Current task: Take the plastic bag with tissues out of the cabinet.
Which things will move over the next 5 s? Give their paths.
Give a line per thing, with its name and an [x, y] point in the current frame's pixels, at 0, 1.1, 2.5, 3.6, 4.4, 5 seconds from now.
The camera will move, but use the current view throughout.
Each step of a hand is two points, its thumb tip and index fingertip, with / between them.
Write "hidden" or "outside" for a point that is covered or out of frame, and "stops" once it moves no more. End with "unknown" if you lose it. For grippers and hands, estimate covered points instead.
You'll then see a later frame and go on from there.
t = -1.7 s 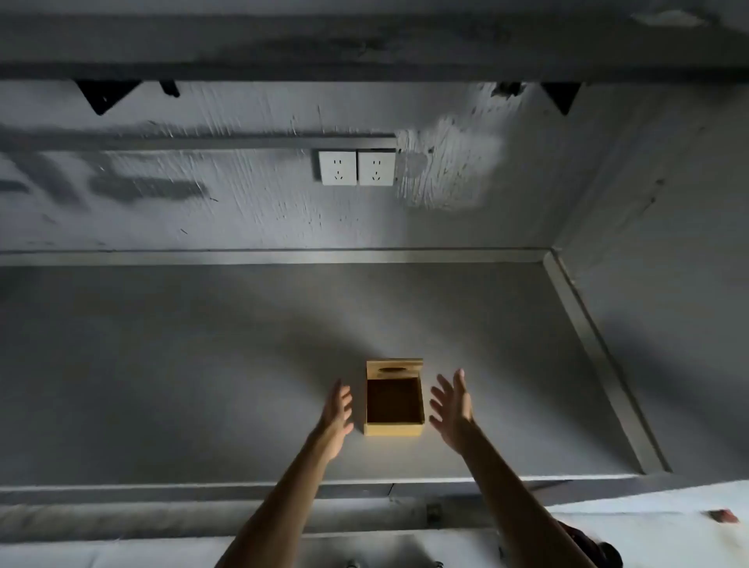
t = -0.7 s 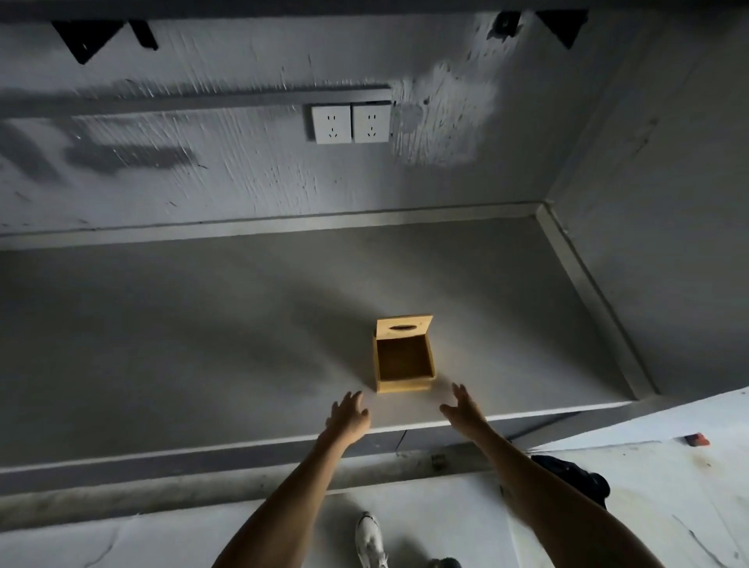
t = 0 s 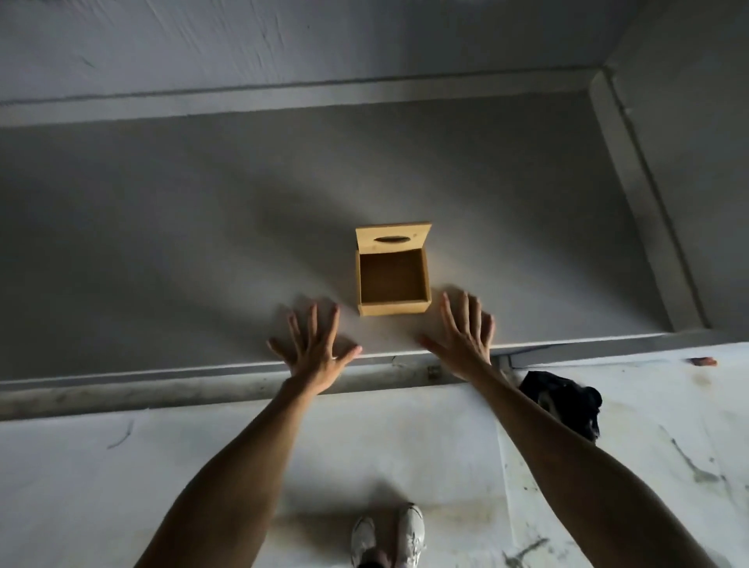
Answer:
dark gray cabinet door: hidden [320, 415] [331, 466] [212, 484] [208, 494] [205, 504]
clear plastic bag: hidden hidden hidden [301, 413] [297, 395] [294, 383]
stack of white tissues: hidden hidden hidden [281, 415] [283, 399] [284, 390]
left hand: [362, 348]/[335, 305] [354, 360]/[339, 329] [347, 472]/[354, 468] [180, 458]/[157, 486] [160, 459]/[150, 485] [159, 465]/[150, 485]
right hand: [418, 339]/[444, 297] [431, 354]/[436, 326] [377, 490]/[347, 466] unknown

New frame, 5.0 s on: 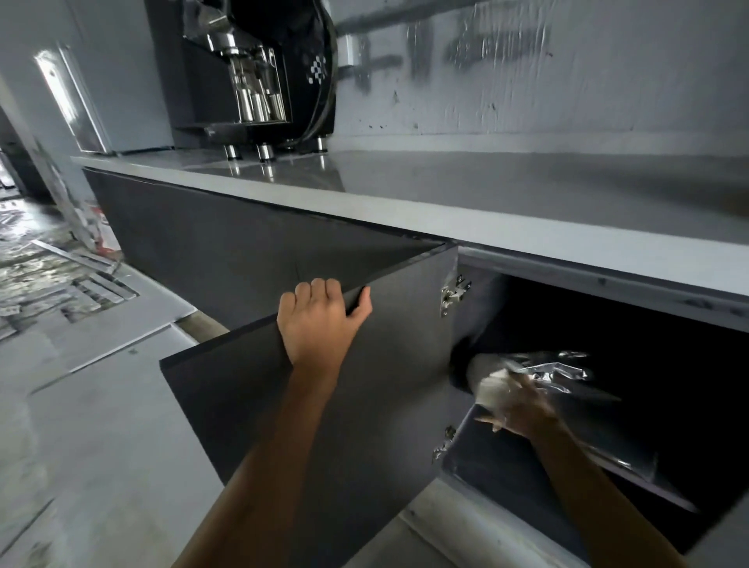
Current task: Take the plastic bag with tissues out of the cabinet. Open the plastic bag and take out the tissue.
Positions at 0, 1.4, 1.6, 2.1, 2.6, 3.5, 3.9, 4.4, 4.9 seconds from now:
dark gray cabinet door: [328, 410] [460, 433] [642, 416] hidden hidden hidden hidden hidden hidden
clear plastic bag: [527, 381] outside outside hidden hidden hidden outside hidden hidden
stack of white tissues: [499, 391] outside outside hidden hidden outside outside stops
left hand: [357, 286]/[325, 306] [496, 453]/[484, 429] outside unknown
right hand: [485, 416]/[486, 386] outside unknown

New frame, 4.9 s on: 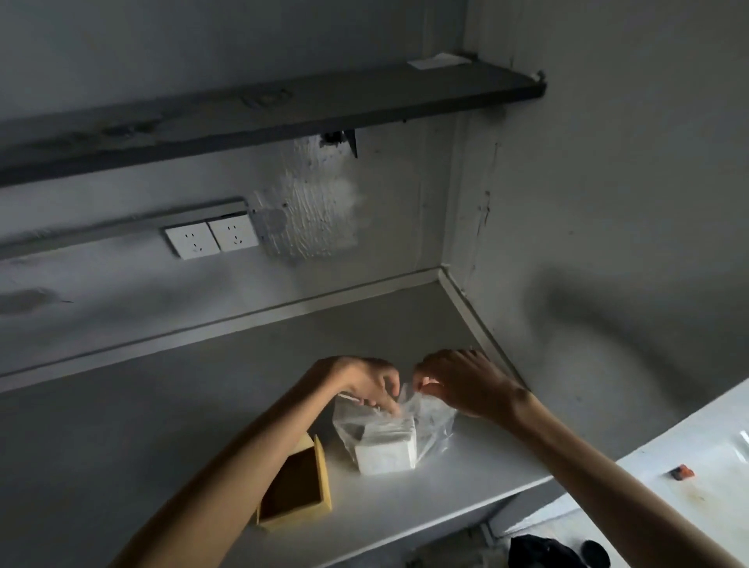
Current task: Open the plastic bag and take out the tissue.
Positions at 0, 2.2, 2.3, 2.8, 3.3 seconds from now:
clear plastic bag: [396, 427] [435, 460] [435, 461] [410, 407] [392, 383]
stack of white tissues: [386, 447] hidden hidden [428, 382] [448, 342]
left hand: [397, 407]/[395, 396] [394, 373]/[403, 376] [394, 366]/[401, 372] [311, 325]/[346, 342] [267, 307]/[323, 330]

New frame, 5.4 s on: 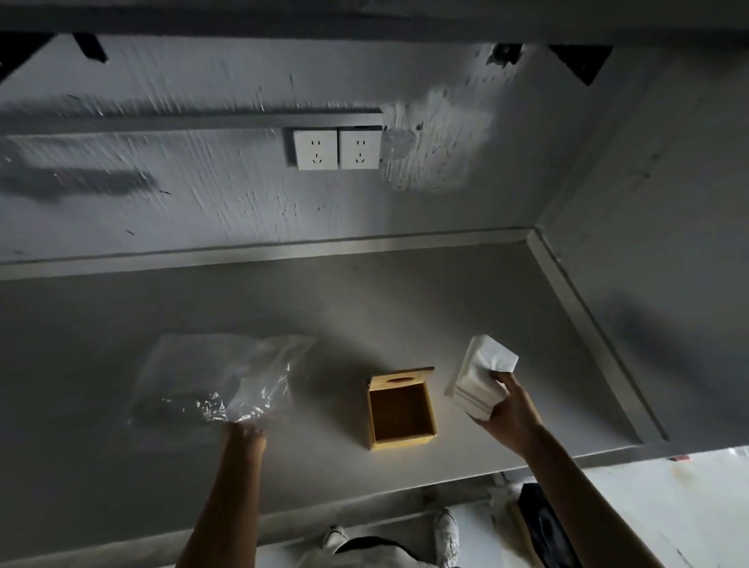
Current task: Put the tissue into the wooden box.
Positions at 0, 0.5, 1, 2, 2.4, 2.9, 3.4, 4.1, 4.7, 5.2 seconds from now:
stack of white tissues: hidden [530, 315] [557, 330] [502, 422] [498, 422] [501, 427] [499, 423] [498, 412] [492, 393] [499, 398]

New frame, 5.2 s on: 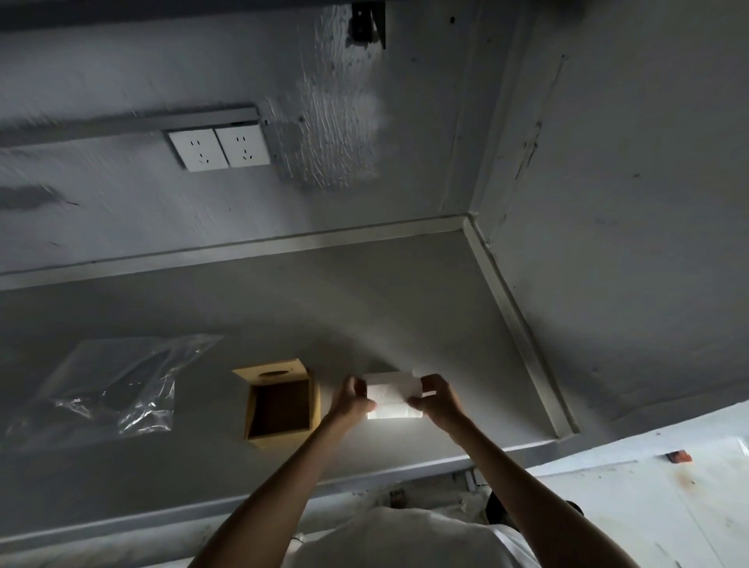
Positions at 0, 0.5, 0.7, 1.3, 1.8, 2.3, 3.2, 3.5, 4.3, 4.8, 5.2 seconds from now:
stack of white tissues: [393, 394] [399, 422] [398, 432] [391, 438] [394, 439] [279, 409] [295, 418] [297, 417] [288, 420] [283, 425] [285, 418]
left hand: [375, 407]/[367, 389] [369, 433]/[373, 410] [380, 448]/[379, 418] [380, 446]/[377, 418] [289, 418]/[296, 402] [246, 393]/[258, 377] [245, 381]/[255, 387] [244, 379]/[254, 386] [251, 374]/[246, 392] [249, 375]/[259, 374] [287, 402]/[298, 392]
right hand: [407, 406]/[416, 390] [417, 432]/[416, 416] [417, 450]/[419, 427] [401, 445]/[395, 424] [391, 435]/[381, 409] [279, 396]/[257, 376] [287, 406]/[285, 403] [286, 404]/[285, 403] [282, 420]/[284, 400] [267, 424]/[263, 399] [374, 403]/[362, 386]

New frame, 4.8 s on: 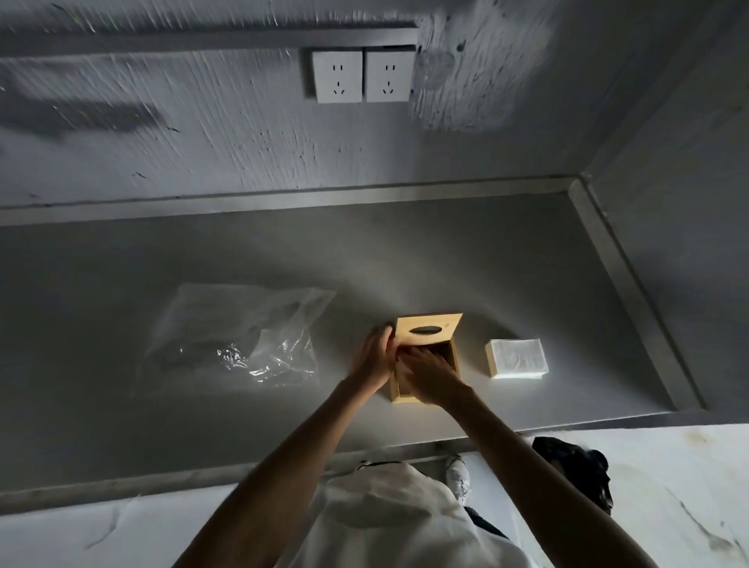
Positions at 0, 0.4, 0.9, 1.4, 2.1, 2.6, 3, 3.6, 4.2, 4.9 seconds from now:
stack of white tissues: [516, 358] [516, 358] [514, 361] [532, 373] [529, 385] [542, 377] [444, 360] [431, 369] [424, 372] [424, 374]
left hand: [395, 336]/[395, 335] [460, 370]/[469, 360] [503, 357]/[476, 337] [515, 388]/[503, 363] [516, 396]/[504, 365] [499, 363]/[493, 358] [403, 374]/[392, 355] [395, 395]/[399, 356] [397, 390]/[400, 359] [399, 378]/[387, 353]
right hand: [407, 384]/[396, 358] [527, 372]/[516, 355] [521, 365]/[531, 352] [551, 391]/[555, 366] [543, 393]/[535, 366] [545, 377]/[533, 349] [451, 360]/[428, 327] [431, 363]/[409, 345] [425, 368]/[417, 359] [421, 376]/[417, 361]

